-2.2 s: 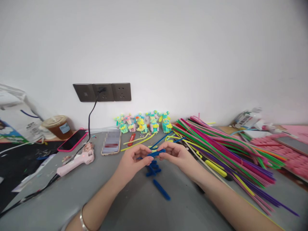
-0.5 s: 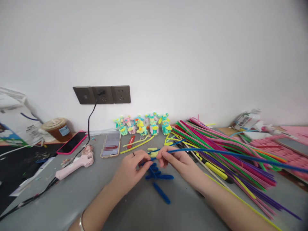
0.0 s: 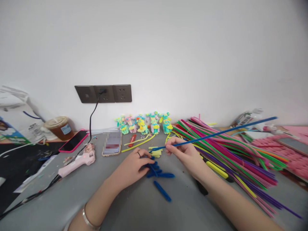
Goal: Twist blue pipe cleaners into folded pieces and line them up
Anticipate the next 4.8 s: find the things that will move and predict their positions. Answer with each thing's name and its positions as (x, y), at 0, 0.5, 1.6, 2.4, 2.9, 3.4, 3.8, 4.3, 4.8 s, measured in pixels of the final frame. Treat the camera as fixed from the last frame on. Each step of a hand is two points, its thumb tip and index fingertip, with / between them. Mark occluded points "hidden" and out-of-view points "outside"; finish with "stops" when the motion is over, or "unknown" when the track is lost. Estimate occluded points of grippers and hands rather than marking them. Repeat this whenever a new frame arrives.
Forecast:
long blue pipe cleaner: (211, 135) (199, 142) (203, 147) (200, 150) (198, 157) (181, 146) (177, 144) (208, 150) (182, 145)
folded blue pipe cleaner piece: (151, 164) (153, 159) (155, 156) (156, 158) (157, 163) (158, 166) (161, 173) (151, 165) hidden
left hand: (149, 167)/(157, 164) (154, 161)/(156, 157) (151, 153)/(153, 154) (152, 156)/(153, 154) (155, 159)/(154, 159) (156, 160)/(156, 162) (158, 165)/(158, 168) (152, 163)/(151, 167) (158, 162)/(151, 173)
right hand: (165, 146)/(166, 149) (161, 151)/(163, 151) (161, 155)/(163, 156) (163, 160)/(167, 160) (166, 169)/(167, 164) (166, 168)/(167, 170) (170, 175)/(170, 176) (159, 158)/(162, 158) (160, 162)/(161, 162)

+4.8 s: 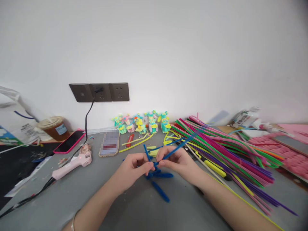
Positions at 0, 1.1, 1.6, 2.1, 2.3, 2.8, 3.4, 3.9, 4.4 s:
long blue pipe cleaner: (180, 146) (175, 142) (184, 143) (189, 145) (192, 147) (193, 148) (183, 178) (189, 155) (169, 145)
left hand: (156, 163)/(148, 174) (157, 168)/(159, 173) (154, 161)/(156, 161) (153, 159)/(153, 158) (153, 159)/(152, 156) (150, 155)/(149, 153) (153, 155)/(153, 157) (155, 160)/(154, 160) (164, 181)/(153, 175)
right hand: (158, 163)/(159, 162) (158, 156)/(162, 151) (160, 153)/(162, 153) (160, 155)/(162, 154) (161, 156)/(163, 155) (161, 155)/(162, 155) (157, 162)/(156, 166) (157, 164)/(158, 165) (160, 171)/(160, 170)

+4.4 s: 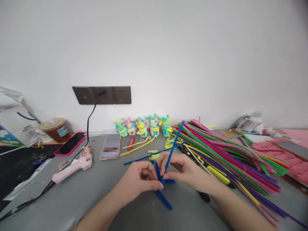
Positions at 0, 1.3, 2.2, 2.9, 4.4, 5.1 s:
long blue pipe cleaner: (172, 150) (182, 154) (196, 180) (170, 189) (172, 161) (171, 160)
left hand: (167, 188)/(156, 180) (163, 174)/(162, 175) (157, 160)/(159, 164) (155, 161)/(156, 165) (160, 164)/(157, 171) (162, 168)/(159, 174)
right hand: (163, 177)/(163, 176) (159, 165)/(164, 164) (169, 161)/(168, 163) (162, 174)/(156, 176) (162, 168)/(160, 171) (161, 167)/(162, 169)

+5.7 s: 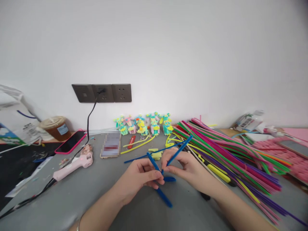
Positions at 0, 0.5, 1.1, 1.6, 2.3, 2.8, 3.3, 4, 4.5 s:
long blue pipe cleaner: (170, 160) (169, 164) (166, 170) (166, 166) (162, 167) (166, 165) (169, 157) (176, 150) (161, 171)
left hand: (164, 172)/(161, 173) (167, 182)/(162, 183) (169, 198)/(165, 199) (164, 172)/(166, 180) (162, 166)/(164, 176) (160, 164)/(158, 173) (162, 167)/(160, 171) (159, 160)/(159, 157) (159, 162)/(162, 163)
right hand: (163, 166)/(164, 169) (163, 174)/(163, 174) (162, 178)/(163, 172) (161, 170)/(165, 167) (160, 166)/(163, 163) (163, 164)/(168, 164) (167, 155)/(172, 155) (173, 151)/(177, 152) (165, 176)/(160, 179)

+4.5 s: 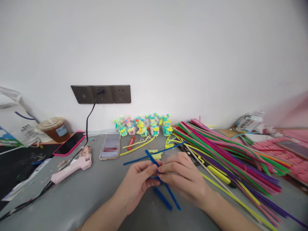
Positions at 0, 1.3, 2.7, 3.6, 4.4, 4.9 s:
long blue pipe cleaner: (161, 173) (159, 169) (160, 173) (159, 170) (161, 173) (156, 166)
left hand: (159, 164)/(162, 165) (159, 168)/(161, 169) (166, 179)/(166, 188) (161, 171)/(165, 183) (162, 174)/(166, 186) (157, 166)/(160, 176)
right hand: (165, 178)/(160, 181) (166, 173)/(162, 174) (161, 168)/(165, 166) (160, 165)/(160, 166) (162, 167)/(163, 171) (163, 163)/(157, 159)

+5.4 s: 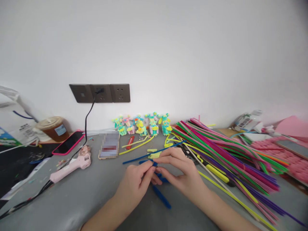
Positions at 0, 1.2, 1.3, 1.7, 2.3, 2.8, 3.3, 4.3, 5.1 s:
long blue pipe cleaner: (157, 169) (155, 161) (156, 161) (153, 159) (150, 161) (152, 159) (150, 167) (147, 166) hidden
left hand: (156, 166)/(159, 178) (151, 164)/(156, 169) (151, 164)/(156, 167) (148, 161)/(151, 157) (148, 160)/(152, 161) (142, 162)/(146, 156) (144, 171)/(148, 160) (138, 183)/(150, 178) (149, 184)/(152, 176)
right hand: (159, 165)/(154, 162) (160, 155)/(161, 158) (160, 155)/(161, 158) (160, 156)/(160, 157) (158, 159)/(158, 163) (161, 156)/(161, 159) (160, 165)/(159, 167) (162, 171)/(158, 173) (162, 206)/(165, 186)

